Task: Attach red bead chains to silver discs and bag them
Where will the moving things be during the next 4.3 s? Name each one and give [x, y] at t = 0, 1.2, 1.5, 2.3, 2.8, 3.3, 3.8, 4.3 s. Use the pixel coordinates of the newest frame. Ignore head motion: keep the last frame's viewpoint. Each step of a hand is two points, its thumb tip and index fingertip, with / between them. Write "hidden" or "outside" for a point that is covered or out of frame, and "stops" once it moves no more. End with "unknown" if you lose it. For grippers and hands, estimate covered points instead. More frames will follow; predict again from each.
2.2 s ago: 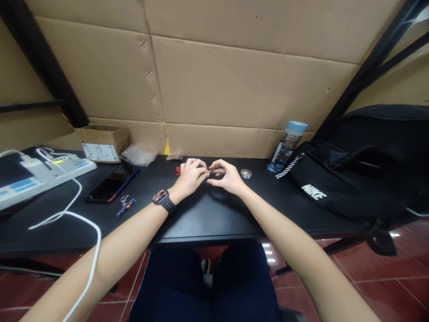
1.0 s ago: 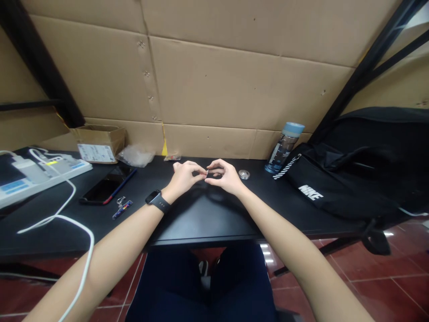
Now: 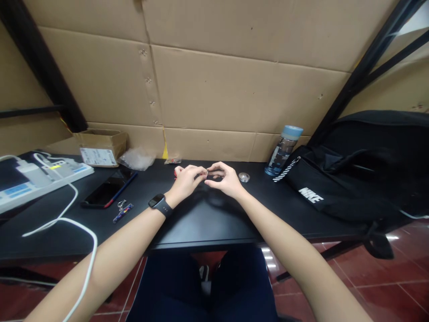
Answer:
silver disc: [207, 176] [205, 179] [205, 178] [203, 177] [208, 177] [209, 177] [206, 179] [211, 185]
red bead chain: [204, 177] [203, 178] [204, 178] [204, 175] [204, 176] [206, 177] [211, 179] [214, 182]
left hand: [205, 175]/[207, 176] [206, 179]/[206, 172] [206, 180]/[205, 174] [204, 182]/[207, 169] [209, 185]/[209, 171] [210, 185]/[211, 173] [209, 187]/[209, 175] [207, 190]/[210, 183]
right hand: [207, 183]/[211, 171] [206, 186]/[209, 173] [205, 186]/[210, 173] [207, 182]/[212, 171] [209, 176]/[210, 175] [212, 178]/[210, 180] [217, 179]/[215, 181] [217, 181]/[217, 183]

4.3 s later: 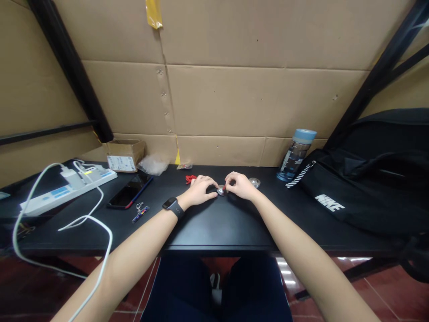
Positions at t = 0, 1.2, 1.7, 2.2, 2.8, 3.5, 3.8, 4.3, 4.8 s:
silver disc: hidden [253, 182] [232, 177] [217, 184] [216, 184] [216, 182] [217, 182] stops
red bead chain: hidden [189, 181] [199, 181] [212, 182] [215, 185] hidden hidden hidden [214, 179]
left hand: [217, 195]/[219, 189] [188, 185]/[186, 186] [200, 183]/[197, 185] [212, 184]/[214, 183] [216, 185]/[216, 185] [216, 184]/[215, 184] [216, 184]/[215, 185] [215, 183]/[215, 185] [216, 180]/[216, 177]
right hand: [227, 186]/[227, 188] [255, 186]/[251, 180] [232, 184]/[231, 173] [218, 192]/[218, 178] [217, 193]/[218, 177] [217, 192]/[219, 177] [217, 191]/[219, 176] [216, 190]/[219, 176] [219, 188]/[221, 173]

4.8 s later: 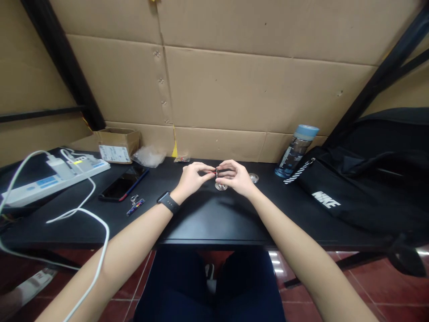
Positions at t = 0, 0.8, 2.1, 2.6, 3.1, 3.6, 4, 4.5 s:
right hand: [217, 182]/[221, 167] [218, 185]/[220, 166] [218, 184]/[220, 166] [219, 180]/[222, 166] [217, 182]/[220, 167] [217, 181]/[221, 168] [219, 176]/[219, 172] [222, 174]/[222, 177]

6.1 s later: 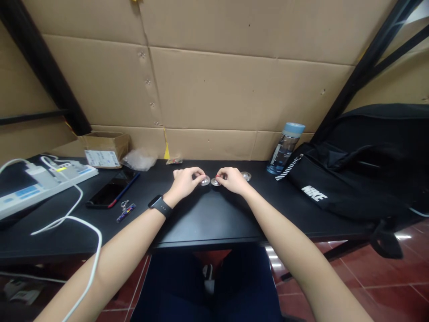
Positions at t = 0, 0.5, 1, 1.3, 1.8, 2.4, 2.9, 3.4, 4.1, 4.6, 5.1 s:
silver disc: [215, 182] [213, 178] [212, 183] [212, 183] [213, 187] [209, 187] [210, 191] [209, 192] [209, 186] stops
silver disc: [205, 181] [208, 178] [209, 183] [210, 183] [211, 187] [206, 187] [207, 191] [207, 192] [208, 186] stops
red bead chain: [217, 180] hidden hidden hidden hidden [213, 188] [215, 189] [215, 191] [212, 186] stops
red bead chain: [202, 179] hidden hidden hidden [207, 189] [204, 187] [204, 190] [203, 191] [205, 186] [207, 183] [203, 186]
left hand: [205, 176]/[205, 178] [207, 178]/[207, 180] [207, 184]/[208, 179] [209, 185]/[209, 179] [217, 195]/[213, 183] [215, 193]/[212, 179] [206, 204]/[213, 179] [204, 198]/[209, 179] [209, 190]/[208, 172] [211, 188]/[208, 173] [169, 169]/[166, 165]
right hand: [218, 178]/[217, 180] [217, 177]/[218, 177] [213, 182]/[214, 180] [213, 183]/[212, 177] [216, 184]/[212, 178] [216, 189]/[210, 177] [215, 196]/[213, 180] [215, 199]/[213, 187] [211, 193]/[205, 180] stops

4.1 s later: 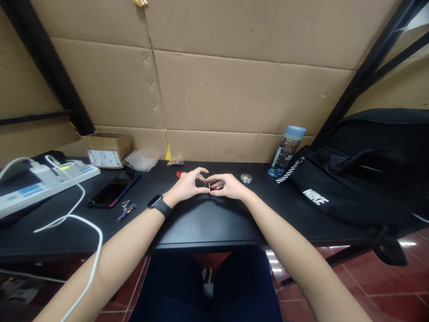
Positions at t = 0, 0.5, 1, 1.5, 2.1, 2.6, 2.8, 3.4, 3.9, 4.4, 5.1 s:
silver disc: [210, 188] [211, 185] [209, 185] [209, 184] [209, 184] [224, 172] [230, 169] [229, 180] [231, 182] [227, 181] [226, 183]
silver disc: [208, 188] [210, 185] [208, 185] [208, 184] [208, 184] [223, 172] [228, 169] [228, 180] [229, 182] [226, 181] [225, 183]
red bead chain: [206, 188] [208, 184] [204, 188] [204, 187] [204, 187] [220, 174] [226, 171] hidden hidden [223, 183] [222, 183]
small clear plastic bag: hidden hidden hidden [143, 161] [153, 144] [204, 177] [210, 180] stops
left hand: [210, 191]/[209, 174] [211, 189]/[209, 174] [170, 170]/[168, 166] [161, 170]/[158, 165] [150, 155]/[147, 138] [202, 182]/[213, 176] [213, 194]/[221, 179] [214, 200]/[219, 192] [215, 201]/[221, 194] stops
right hand: [211, 195]/[206, 182] [210, 194]/[206, 180] [209, 192]/[204, 181] [209, 192]/[205, 180] [209, 193]/[205, 181] [222, 180]/[222, 166] [228, 176]/[229, 163] [225, 189]/[223, 183] [226, 190]/[226, 185] [222, 188]/[222, 183] [223, 190]/[221, 186]

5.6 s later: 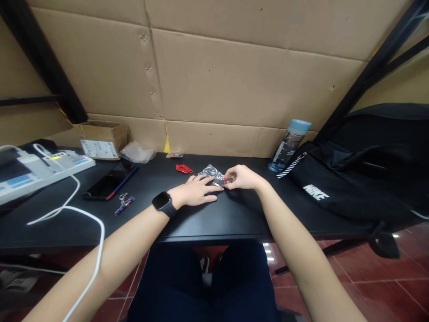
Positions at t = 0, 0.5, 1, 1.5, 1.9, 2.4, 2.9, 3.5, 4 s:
silver disc: [230, 178] [225, 177] [220, 178] [218, 176] [217, 175] [214, 174] [214, 175] [214, 178] hidden
silver disc: [229, 178] [224, 177] [219, 178] [217, 176] [215, 175] [213, 174] [213, 175] [213, 178] hidden
red bead chain: [226, 179] [221, 179] [217, 179] hidden hidden hidden hidden hidden hidden
left hand: [217, 198]/[222, 189] [217, 198]/[222, 189] [217, 197]/[222, 189] [218, 195]/[221, 188] [218, 200]/[223, 192] [203, 181]/[213, 171] [210, 179]/[208, 181] [207, 176]/[203, 179] [214, 182]/[215, 180]
right hand: [226, 186]/[225, 181] [222, 186]/[220, 180] [220, 183]/[221, 179] [220, 179]/[221, 176] [215, 176]/[217, 173] [227, 174]/[224, 170] [219, 178]/[221, 179] [220, 177]/[222, 178] [224, 178]/[215, 180]

